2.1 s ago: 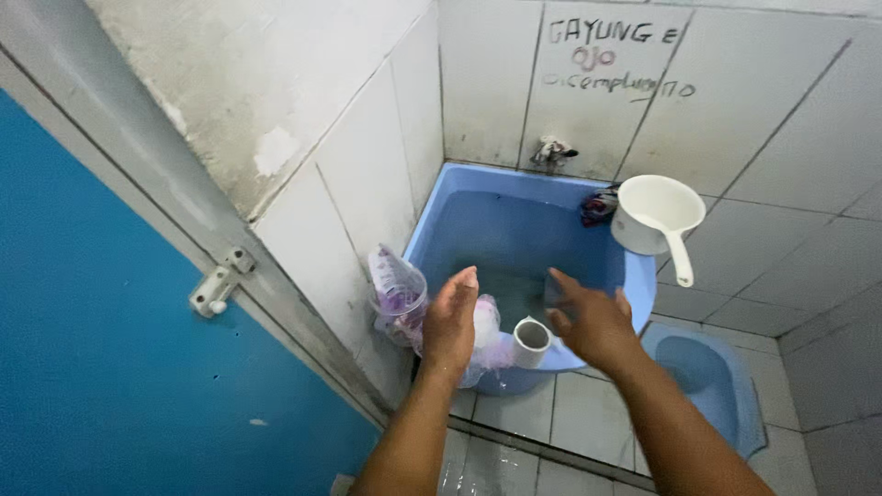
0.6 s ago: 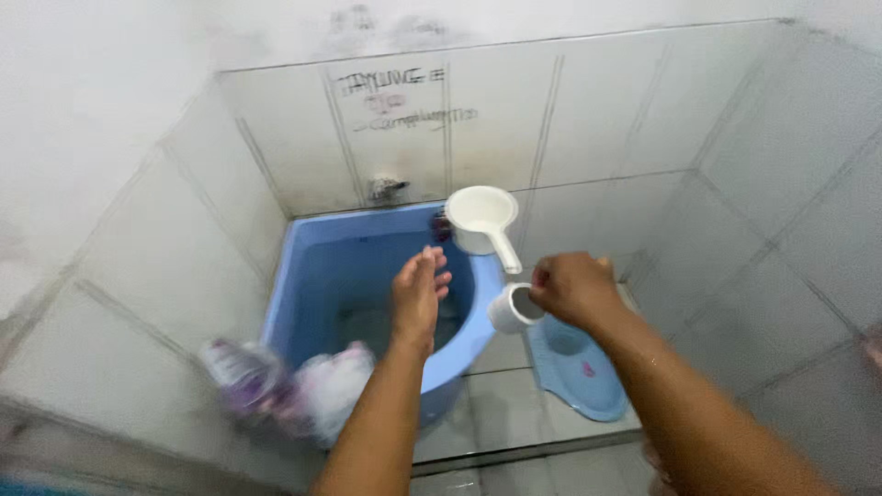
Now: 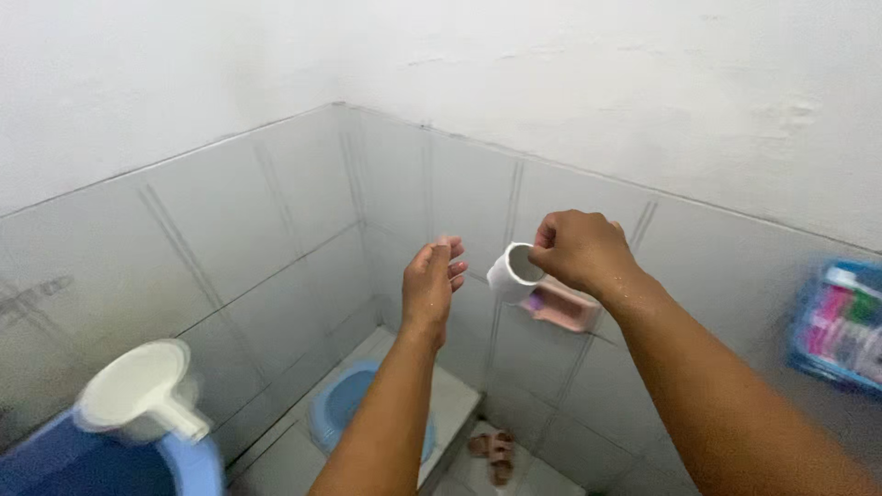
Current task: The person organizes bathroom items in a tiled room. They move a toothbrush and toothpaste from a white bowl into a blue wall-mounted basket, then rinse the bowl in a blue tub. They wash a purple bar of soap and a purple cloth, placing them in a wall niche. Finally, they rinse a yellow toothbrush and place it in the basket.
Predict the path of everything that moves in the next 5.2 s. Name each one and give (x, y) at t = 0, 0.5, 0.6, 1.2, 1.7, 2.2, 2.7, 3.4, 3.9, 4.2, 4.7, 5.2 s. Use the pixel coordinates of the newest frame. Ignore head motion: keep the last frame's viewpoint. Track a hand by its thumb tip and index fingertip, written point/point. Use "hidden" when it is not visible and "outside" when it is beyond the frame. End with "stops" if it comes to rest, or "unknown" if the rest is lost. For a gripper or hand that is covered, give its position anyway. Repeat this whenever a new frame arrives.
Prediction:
small white cylindrical cup: (515, 273) (804, 274) outside outside outside outside outside outside stops
green and yellow soap packet: hidden hidden outside outside outside outside outside outside outside outside outside (826, 241)
left hand: (440, 241)/(458, 242) (660, 234)/(677, 247) (693, 242)/(711, 256) (752, 231)/(770, 245) (754, 239)/(771, 254) (751, 247)/(767, 266) (752, 249)/(764, 266) (768, 252)/(783, 264) (831, 262)/(852, 282) (840, 267)/(869, 292) (860, 288)/outside (757, 231)/(757, 237)
right hand: (534, 259)/(540, 258) (858, 256)/(871, 261) outside outside outside outside outside outside outside outside outside outside

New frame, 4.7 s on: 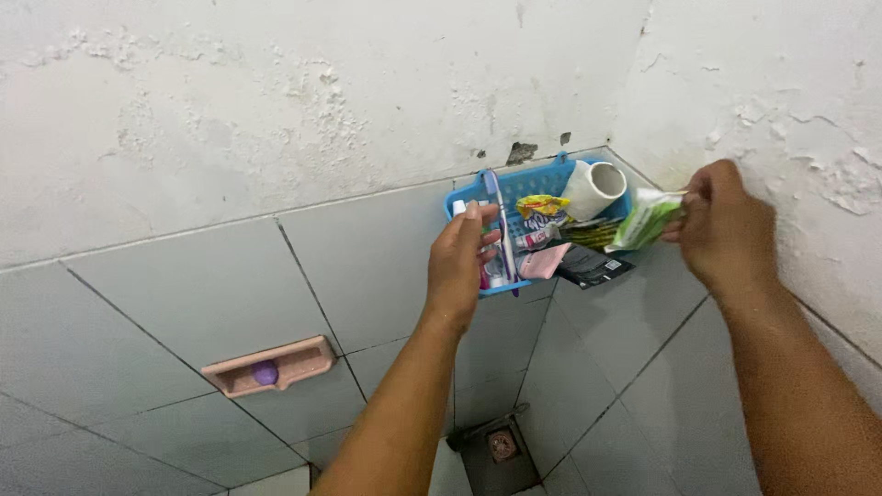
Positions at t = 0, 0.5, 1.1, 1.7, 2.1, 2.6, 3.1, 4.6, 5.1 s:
green and yellow soap packet: (645, 220) (419, 199) (251, 312) (232, 345) (269, 376) (295, 369) (279, 369) hidden hidden
left hand: (470, 209)/(495, 211) (376, 206)/(390, 199) (244, 302)/(248, 284) (216, 324)/(225, 307) (229, 360)/(240, 355) (268, 390)/(258, 371) (235, 410)/(232, 394) unknown
right hand: (689, 190)/(688, 190) (465, 162)/(469, 156) (291, 299)/(273, 284) (266, 339)/(274, 329) (306, 373)/(308, 382) (324, 370)/(329, 373) (333, 357)/(341, 362) unknown

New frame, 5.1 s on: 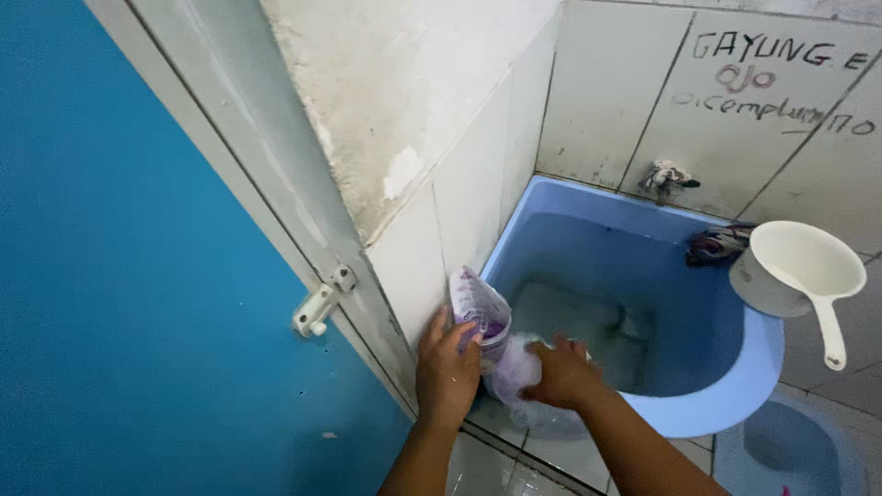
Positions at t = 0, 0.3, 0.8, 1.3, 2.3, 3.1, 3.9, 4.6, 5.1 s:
pink and white mesh bath sponge: (521, 375) (545, 372) (799, 417) (794, 445) (628, 342) outside outside outside outside
white plastic water dipper: (798, 271) (798, 271) (798, 271) (799, 292) (604, 296) outside outside (870, 376) (802, 328)
left hand: (478, 338)/(472, 326) (463, 336)/(460, 320) (810, 435)/(752, 355) (760, 430)/(753, 403) (610, 344)/(598, 327) outside outside (762, 470)/(772, 478) (726, 412)/(750, 439)
right hand: (529, 381)/(535, 344) (556, 360)/(558, 342) (762, 383)/(733, 363) (823, 334)/(833, 352) (647, 342)/(649, 342) outside outside (864, 489)/(849, 458) (805, 377)/(790, 376)

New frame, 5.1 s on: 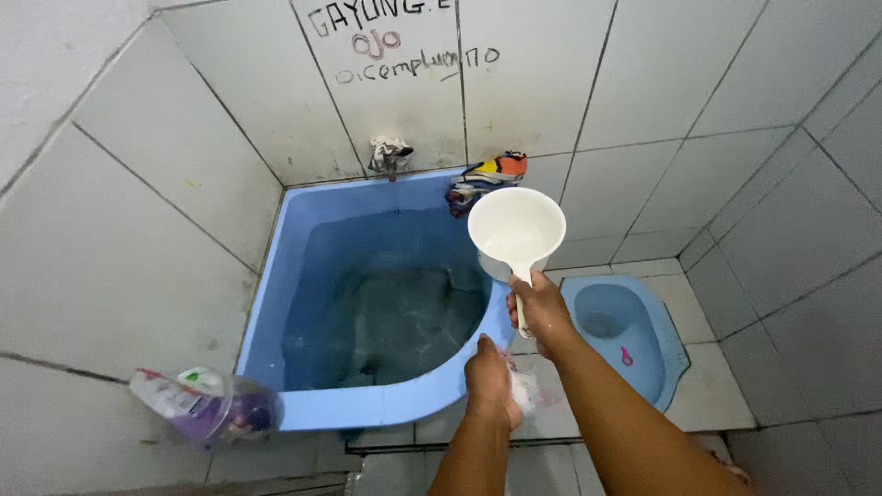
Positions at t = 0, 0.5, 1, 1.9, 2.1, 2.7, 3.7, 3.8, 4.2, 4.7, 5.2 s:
pink and white mesh bath sponge: (525, 390) (516, 373) (523, 371) outside outside hidden hidden hidden hidden hidden hidden
white plastic water dipper: (515, 233) (484, 210) (485, 223) (485, 223) hidden hidden hidden hidden hidden hidden hidden
left hand: (482, 336)/(507, 349) (475, 327)/(499, 337) (481, 323)/(504, 330) outside outside unknown
right hand: (512, 279)/(508, 283) (489, 247)/(483, 255) (530, 245)/(511, 260) outside outside unknown

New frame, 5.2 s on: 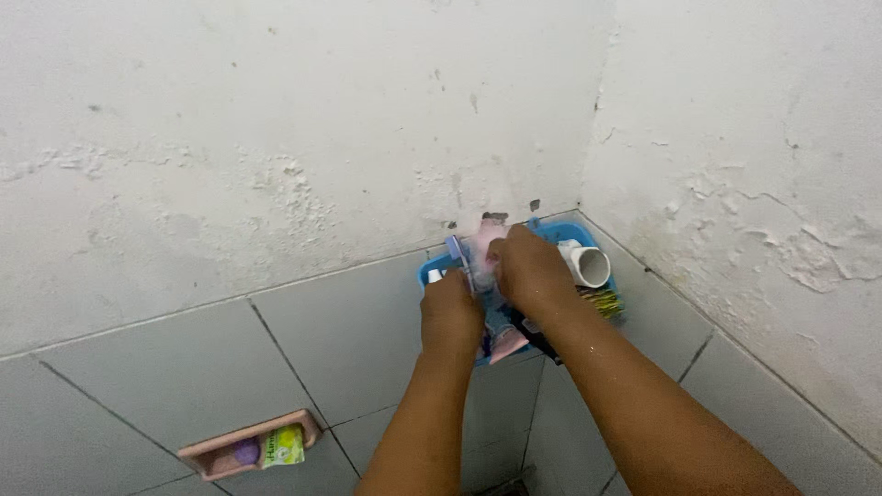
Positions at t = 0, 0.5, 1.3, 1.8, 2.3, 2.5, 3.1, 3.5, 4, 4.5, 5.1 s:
pink and white mesh bath sponge: (487, 251) (495, 301) (498, 293) (483, 272) (483, 272) (483, 272) (483, 272) (483, 272) (483, 272) (483, 272) hidden
purple and white toothbrush: (466, 270) (447, 273) (431, 297) (454, 314) hidden hidden hidden hidden hidden hidden hidden
left hand: (469, 292)/(464, 286) (471, 306)/(478, 283) (472, 315)/(469, 287) (410, 375)/(406, 358) outside outside outside outside outside outside outside
right hand: (503, 264)/(495, 258) (494, 287)/(481, 288) (513, 284)/(501, 268) (550, 331)/(539, 326) outside outside outside outside outside outside outside

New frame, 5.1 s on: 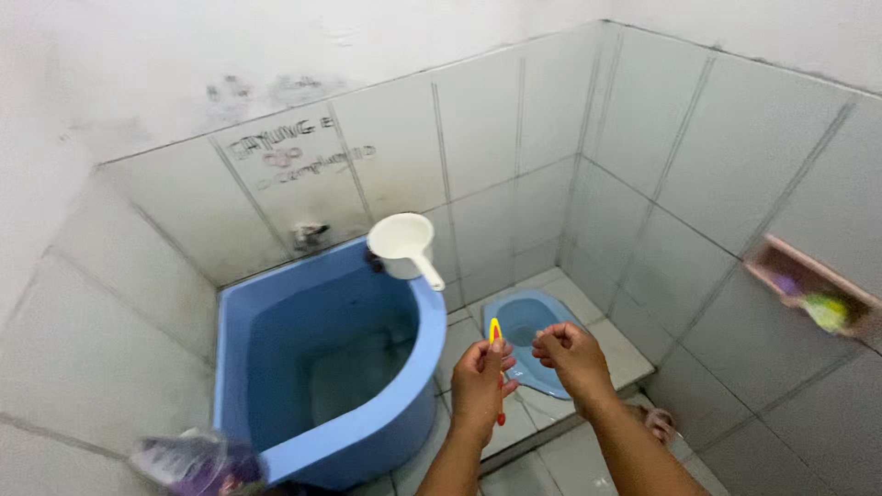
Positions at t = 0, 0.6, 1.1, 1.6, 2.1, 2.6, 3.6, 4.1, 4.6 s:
white plastic water dipper: (401, 244) (407, 245) (356, 307) (337, 324) (283, 348) (279, 395) (269, 445) (283, 460) (290, 438)
yellow and red toothbrush: (498, 365) (382, 353) (329, 405) (309, 439) (408, 424) (385, 453) outside outside (329, 492)
left hand: (499, 342)/(509, 345) (369, 336)/(379, 335) (305, 393)/(313, 389) (305, 436)/(312, 428) (368, 426)/(375, 415) (385, 440)/(392, 426) outside outside (332, 480)/(335, 471)
right hand: (542, 333)/(541, 339) (423, 273)/(428, 283) (377, 325)/(380, 319) (364, 328)/(371, 334) (345, 393)/(354, 391) (352, 429)/(364, 424) (352, 446)/(361, 427) (378, 443)/(375, 420) (394, 431)/(392, 411)

